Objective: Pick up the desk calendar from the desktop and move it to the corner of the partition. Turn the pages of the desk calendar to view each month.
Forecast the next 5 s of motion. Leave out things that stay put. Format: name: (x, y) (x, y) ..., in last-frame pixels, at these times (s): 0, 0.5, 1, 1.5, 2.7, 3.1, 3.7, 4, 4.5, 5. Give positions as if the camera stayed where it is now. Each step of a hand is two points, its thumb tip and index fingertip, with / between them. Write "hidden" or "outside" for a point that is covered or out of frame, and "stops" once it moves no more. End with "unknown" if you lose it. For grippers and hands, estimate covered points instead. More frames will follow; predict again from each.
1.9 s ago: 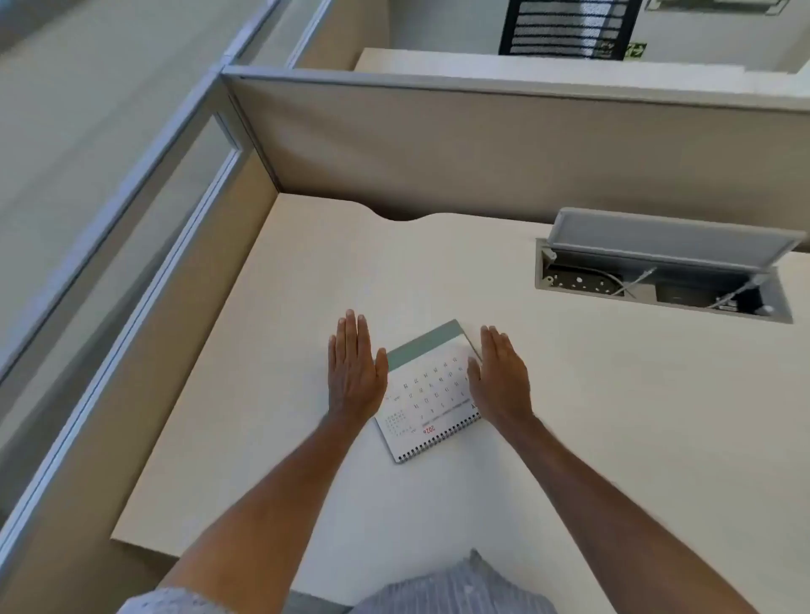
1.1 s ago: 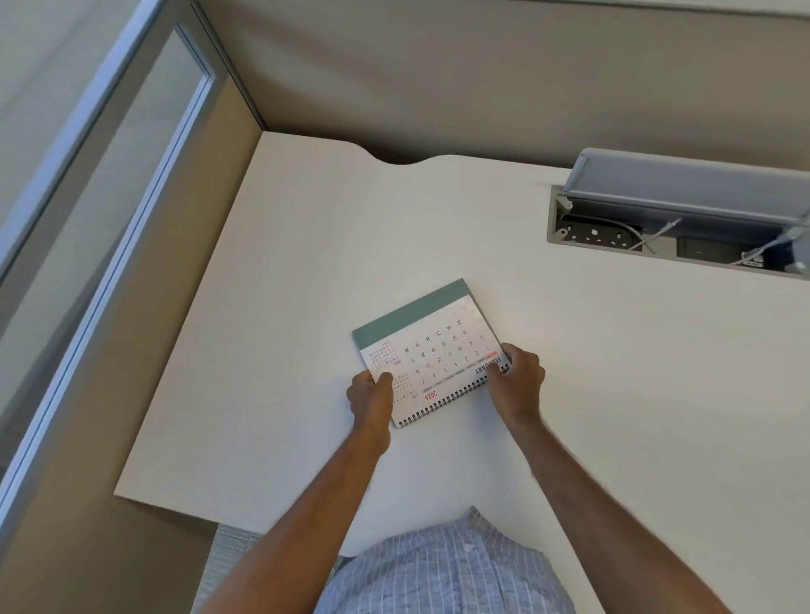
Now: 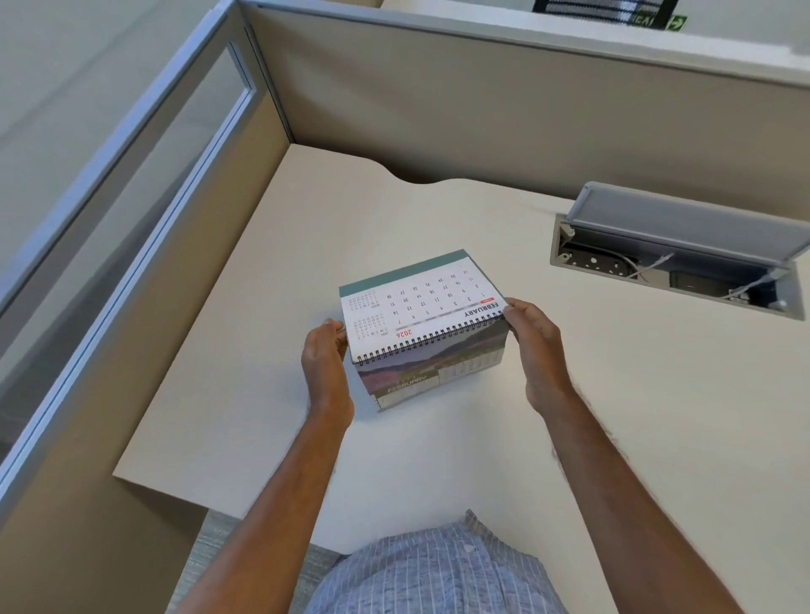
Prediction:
spiral-bound desk calendar: (424, 329) (404, 308) (375, 254) (330, 172) (323, 161) (322, 164) (314, 152) (313, 150) (321, 157) (322, 159)
left hand: (333, 328)/(347, 334) (321, 297)/(328, 304) (308, 250)/(303, 238) (271, 172)/(269, 163) (265, 162)/(255, 137) (263, 161)/(257, 135) (265, 157)/(262, 151) (256, 147)/(260, 153) (256, 143)/(253, 147) (252, 143)/(258, 147)
right hand: (505, 311)/(495, 304) (477, 273)/(472, 275) (440, 228)/(437, 212) (386, 158)/(388, 140) (381, 185)/(380, 167) (378, 175)/(387, 166) (379, 88)/(370, 77) (387, 69)/(362, 78) (383, 120)/(384, 102) (381, 185)/(389, 167)

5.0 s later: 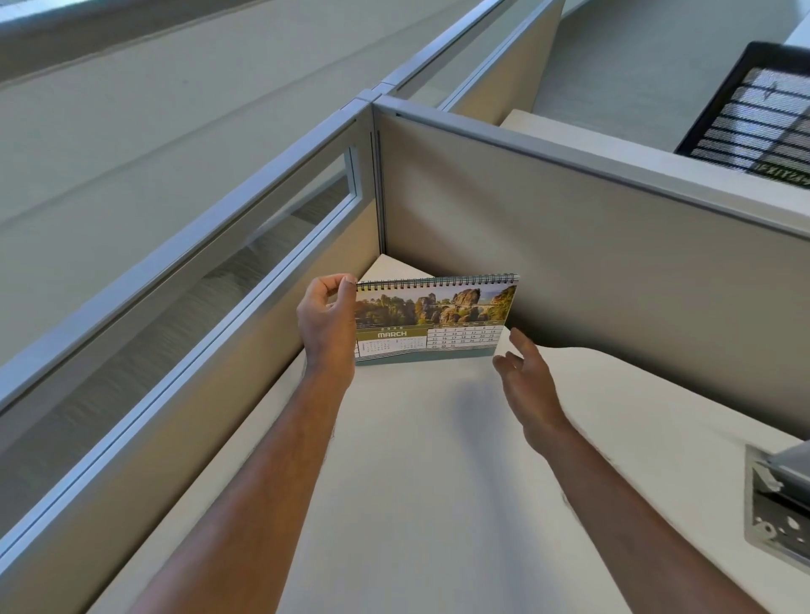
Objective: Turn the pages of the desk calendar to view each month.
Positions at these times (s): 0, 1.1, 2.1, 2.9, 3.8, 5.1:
left hand: (341, 277)/(347, 283) (341, 279)/(347, 284) (342, 288)/(365, 278) (349, 276)/(341, 277) (346, 277)/(353, 288) (349, 277)/(363, 279)
right hand: (497, 355)/(510, 328) (500, 351)/(511, 352) (600, 227)/(532, 243) (517, 316)/(525, 282) (496, 354)/(503, 333) (518, 347)/(524, 330)

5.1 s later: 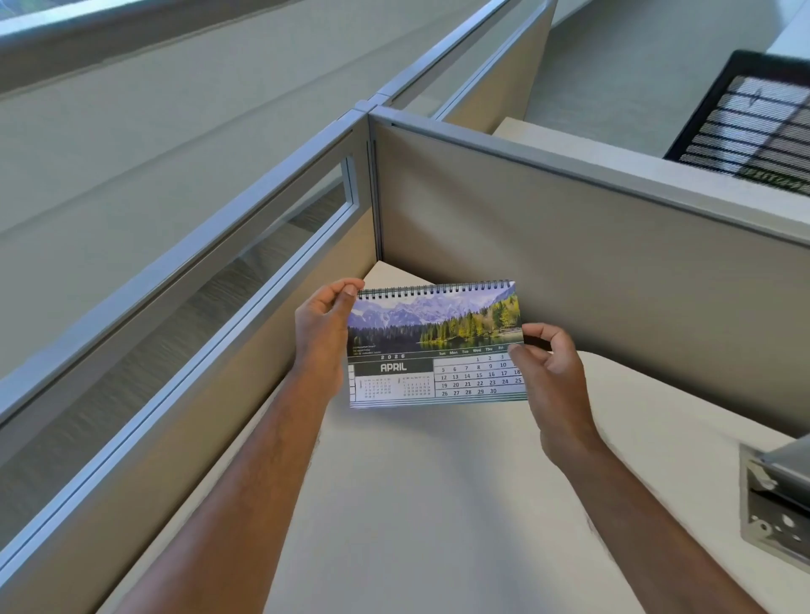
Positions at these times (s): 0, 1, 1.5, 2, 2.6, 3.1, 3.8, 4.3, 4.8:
spiral-bound desk calendar: (434, 335) (427, 320) (428, 323) (429, 326) (430, 326) (432, 337) (428, 326) stops
left hand: (348, 284)/(362, 285) (353, 286)/(362, 292) (353, 285)/(345, 277) (352, 286)/(357, 296) (350, 288)/(355, 297) (351, 286)/(356, 296) (351, 296)/(363, 293) (352, 289)/(358, 297) (351, 290)/(356, 298)
right hand: (515, 350)/(521, 334) (493, 308)/(508, 271) (494, 329)/(498, 278) (500, 369)/(509, 336) (487, 360)/(497, 330) (498, 346)/(507, 332) (533, 279)/(528, 257) (508, 279)/(512, 260) (498, 314)/(500, 271)

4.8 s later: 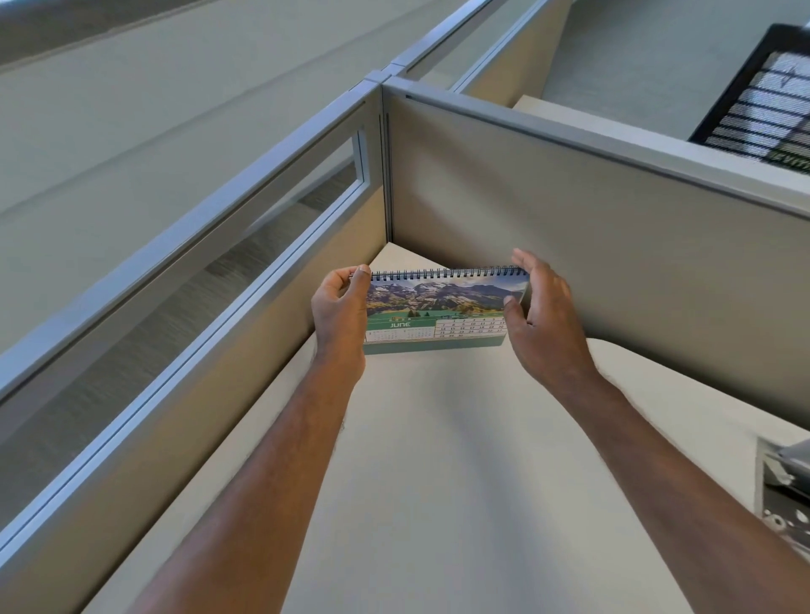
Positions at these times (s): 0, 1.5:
left hand: (361, 270)/(366, 278) (369, 319)/(338, 293)
right hand: (513, 298)/(516, 253) (508, 338)/(520, 301)

